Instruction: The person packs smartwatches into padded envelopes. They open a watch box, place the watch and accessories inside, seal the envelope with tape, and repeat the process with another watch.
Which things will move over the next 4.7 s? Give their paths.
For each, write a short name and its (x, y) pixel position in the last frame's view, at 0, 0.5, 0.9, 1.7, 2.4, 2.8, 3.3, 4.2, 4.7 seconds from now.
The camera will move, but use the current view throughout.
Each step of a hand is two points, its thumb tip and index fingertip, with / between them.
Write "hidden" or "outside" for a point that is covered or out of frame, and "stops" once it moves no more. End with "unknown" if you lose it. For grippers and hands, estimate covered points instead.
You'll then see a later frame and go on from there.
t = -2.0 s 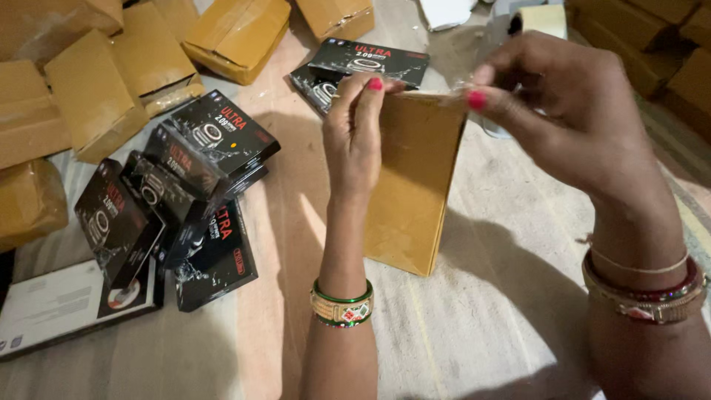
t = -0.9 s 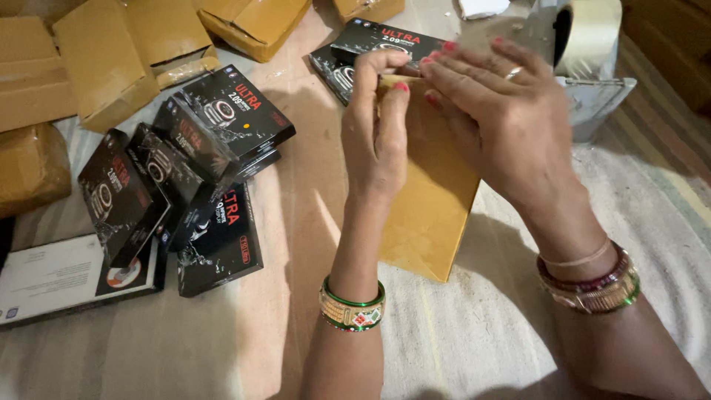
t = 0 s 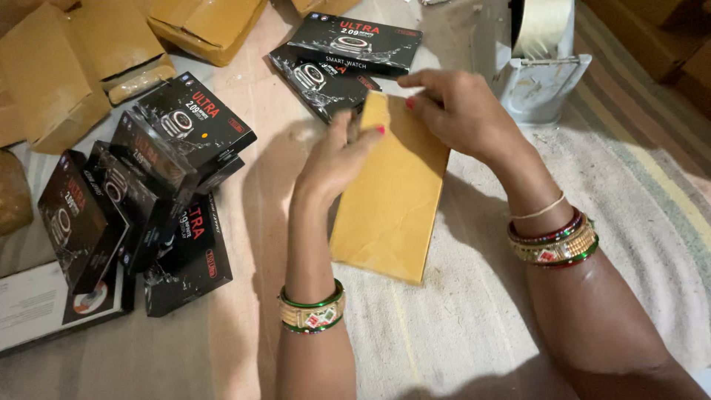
yellow cardboard mailer box: (389, 189) (378, 128) (396, 155) (382, 161) (386, 158) (387, 153) (373, 143) (375, 141) (365, 149)
left hand: (383, 131)/(371, 119) (386, 128)/(380, 101) (379, 121)/(356, 105) (303, 109)/(329, 123) (318, 107)/(329, 121) (308, 125)/(299, 148) (288, 106)/(285, 108) (339, 118)/(310, 114) (299, 119)/(299, 127)
right hand: (415, 103)/(409, 82) (434, 78)/(421, 75) (442, 70)/(433, 74) (393, 120)/(414, 90) (374, 192)/(362, 132) (419, 115)/(433, 79) (427, 89)/(428, 72) (384, 128)/(396, 84) (402, 118)/(412, 94)

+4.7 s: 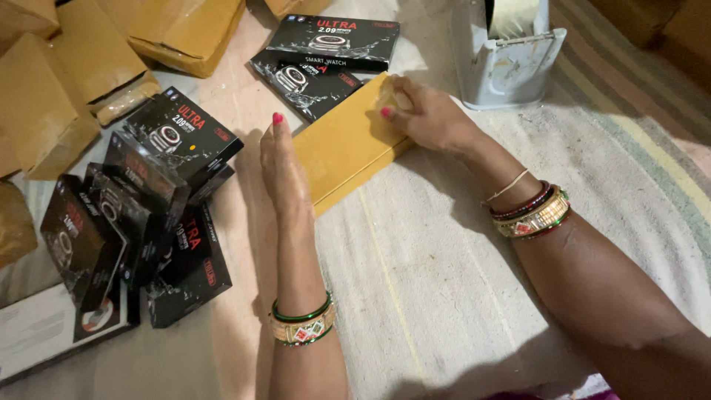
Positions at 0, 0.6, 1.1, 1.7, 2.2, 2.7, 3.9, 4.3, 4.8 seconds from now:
yellow cardboard mailer box: (350, 142) (363, 120) hidden hidden hidden hidden hidden hidden hidden
black smartwatch box (lid): (303, 84) (303, 84) (303, 84) (303, 84) (291, 93) (313, 108) (362, 65) (367, 74) (371, 79)
white watch box tray: hidden hidden hidden hidden hidden (326, 129) (316, 126) (281, 123) (247, 142)
left hand: (277, 117)/(282, 125) (235, 127)/(253, 123) (250, 125)/(268, 121) (253, 127)/(271, 126) (274, 119)/(280, 116) (289, 108)/(289, 92) (323, 125)/(308, 110) (307, 132)/(261, 105) (217, 143)/(226, 103)
right hand: (384, 107)/(395, 81) (422, 66)/(419, 43) unknown

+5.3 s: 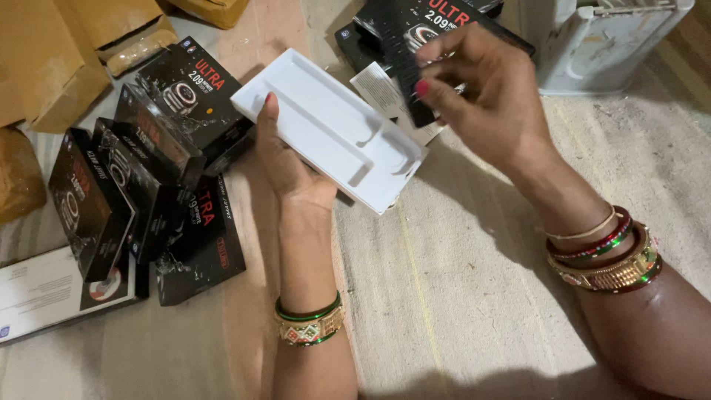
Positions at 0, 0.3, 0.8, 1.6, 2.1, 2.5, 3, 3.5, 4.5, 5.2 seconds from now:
white watch box tray: (330, 130) (350, 126) (273, 121) (349, 128) (323, 120) (277, 124) (285, 125) (354, 129) (274, 127) (304, 124)
black ribbed watch strap: (405, 67) (339, 134) (264, 145) (339, 144) hidden hidden hidden hidden hidden hidden
black watch strap with buckle: (391, 146) (391, 146) (391, 146) (349, 125) (309, 142) (269, 147) (276, 147) (343, 145) (268, 148) (293, 143)
white charging cable: hidden hidden hidden hidden hidden hidden (387, 102) (349, 109) (284, 110) (313, 105)
smartwatch body: (376, 191) (376, 191) (376, 191) (376, 191) (376, 191) (376, 191) (376, 191) (377, 189) (379, 185) (449, 51)
left hand: (269, 102)/(287, 85) (273, 96)/(317, 81) (177, 120)/(227, 90) (271, 98)/(308, 80) (235, 112)/(275, 80) (181, 129)/(214, 86) (202, 123)/(232, 88) (277, 99)/(310, 80) (189, 127)/(219, 85) (220, 118)/(248, 80)
right hand: (429, 86)/(426, 66) (374, 150)/(367, 132) (412, 98)/(404, 83) (375, 137)/(376, 111) (407, 103)/(398, 87) (387, 144)/(397, 109) (395, 131)/(392, 127) (381, 123)/(384, 103) (387, 212)/(368, 125) (476, 16)/(445, 19)

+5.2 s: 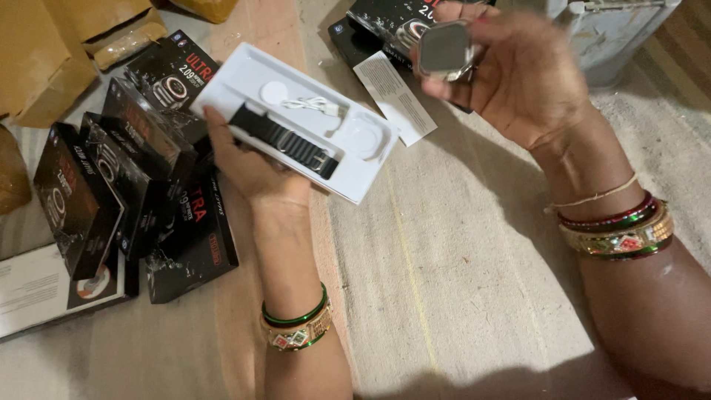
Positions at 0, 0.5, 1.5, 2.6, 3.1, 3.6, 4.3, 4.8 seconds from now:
white watch box tray: (295, 122) (344, 124) (331, 121) (330, 120) (324, 119) (277, 118) (317, 124) (342, 125)
black watch strap with buckle: (284, 141) (327, 139) (315, 136) (313, 137) (310, 136) (267, 137) (302, 139) (332, 155)
white charging cable: (304, 102) (355, 105) (341, 102) (343, 103) (336, 100) (289, 101) (325, 106) (367, 113)
smartwatch body: (446, 50) (505, 56) (405, 107) (373, 176) (369, 171) (342, 144) (375, 158) (398, 166)
white paper leaflet: (394, 98) (394, 98) (394, 98) (394, 98) (394, 98) (376, 99) (371, 73) (333, 126)
left hand: (208, 114)/(238, 75) (255, 91)/(294, 67) (239, 95)/(280, 68) (243, 90)/(280, 69) (236, 90)/(270, 68) (186, 108)/(219, 69) (229, 99)/(264, 74) (255, 94)/(293, 76)
right hand: (471, 16)/(439, 19) outside/(463, 0) (423, 74)/(403, 75) (396, 157)/(393, 145) (372, 167)/(371, 136) (391, 143)/(404, 92) (401, 86)/(402, 57) (404, 75)/(414, 54)

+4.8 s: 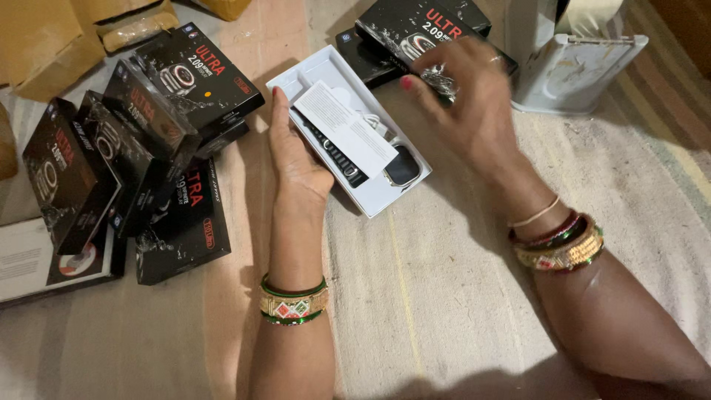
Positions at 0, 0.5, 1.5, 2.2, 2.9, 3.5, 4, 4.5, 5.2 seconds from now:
black smartwatch box (lid): (431, 42) (418, 39) (341, 125) (417, 43) (492, 2) (624, 3) outside outside (507, 35)
yellow cardboard mailer box: (50, 47) (50, 47) (50, 47) (50, 47) outside (365, 170) (384, 150) outside outside
left hand: (274, 94)/(307, 84) (267, 93)/(302, 80) (314, 92)/(325, 88) (195, 13)/outside outside (299, 163)/(270, 148) (364, 198)/(364, 96) (273, 91)/(200, 22) outside
right hand: (411, 89)/(421, 72) (417, 103)/(448, 31) (349, 202)/(364, 109) (441, 78)/(429, 70) (480, 54)/(466, 36) (575, 7)/(561, 3) (554, 16)/(535, 20) (583, 6)/(564, 3) (507, 45)/(493, 35)

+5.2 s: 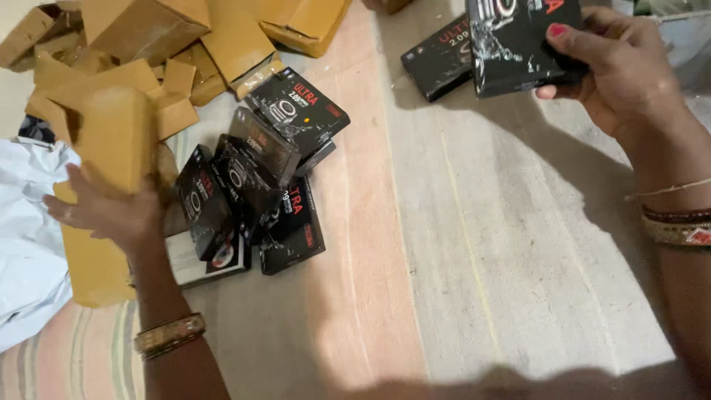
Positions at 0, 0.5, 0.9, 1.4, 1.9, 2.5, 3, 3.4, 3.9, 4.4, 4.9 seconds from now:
black smartwatch box (lid): (528, 39) (488, 39) (487, 44) (569, 14) (585, 1) (533, 44) (532, 52) (539, 62) (534, 71) (517, 59) (466, 77)
yellow cardboard mailer box: (114, 144) (163, 173) stops
yellow cardboard mailer box with open flap: (239, 44) (242, 35) (242, 40) (436, 138) (500, 169) (394, 174) (391, 175) (395, 176) (391, 176) (387, 167) (409, 147)
left hand: (144, 164)/(73, 163) (229, 59)/(214, 68) (229, 47)/(230, 55) (469, 192)/(451, 172) (569, 246)/(588, 158) (477, 131)/(459, 126) (505, 158)/(453, 118) (506, 158)/(453, 101) (508, 168)/(447, 98) (462, 169)/(436, 65) (475, 145)/(431, 40)
right hand: (560, 33)/(547, 25) (525, 55)/(518, 45) (524, 61)/(518, 48) outside outside (575, 26)/(570, 13) (547, 54)/(564, 13) (538, 86)/(547, 42) (531, 106)/(523, 80) (516, 71)/(528, 38) (494, 74)/(483, 60)

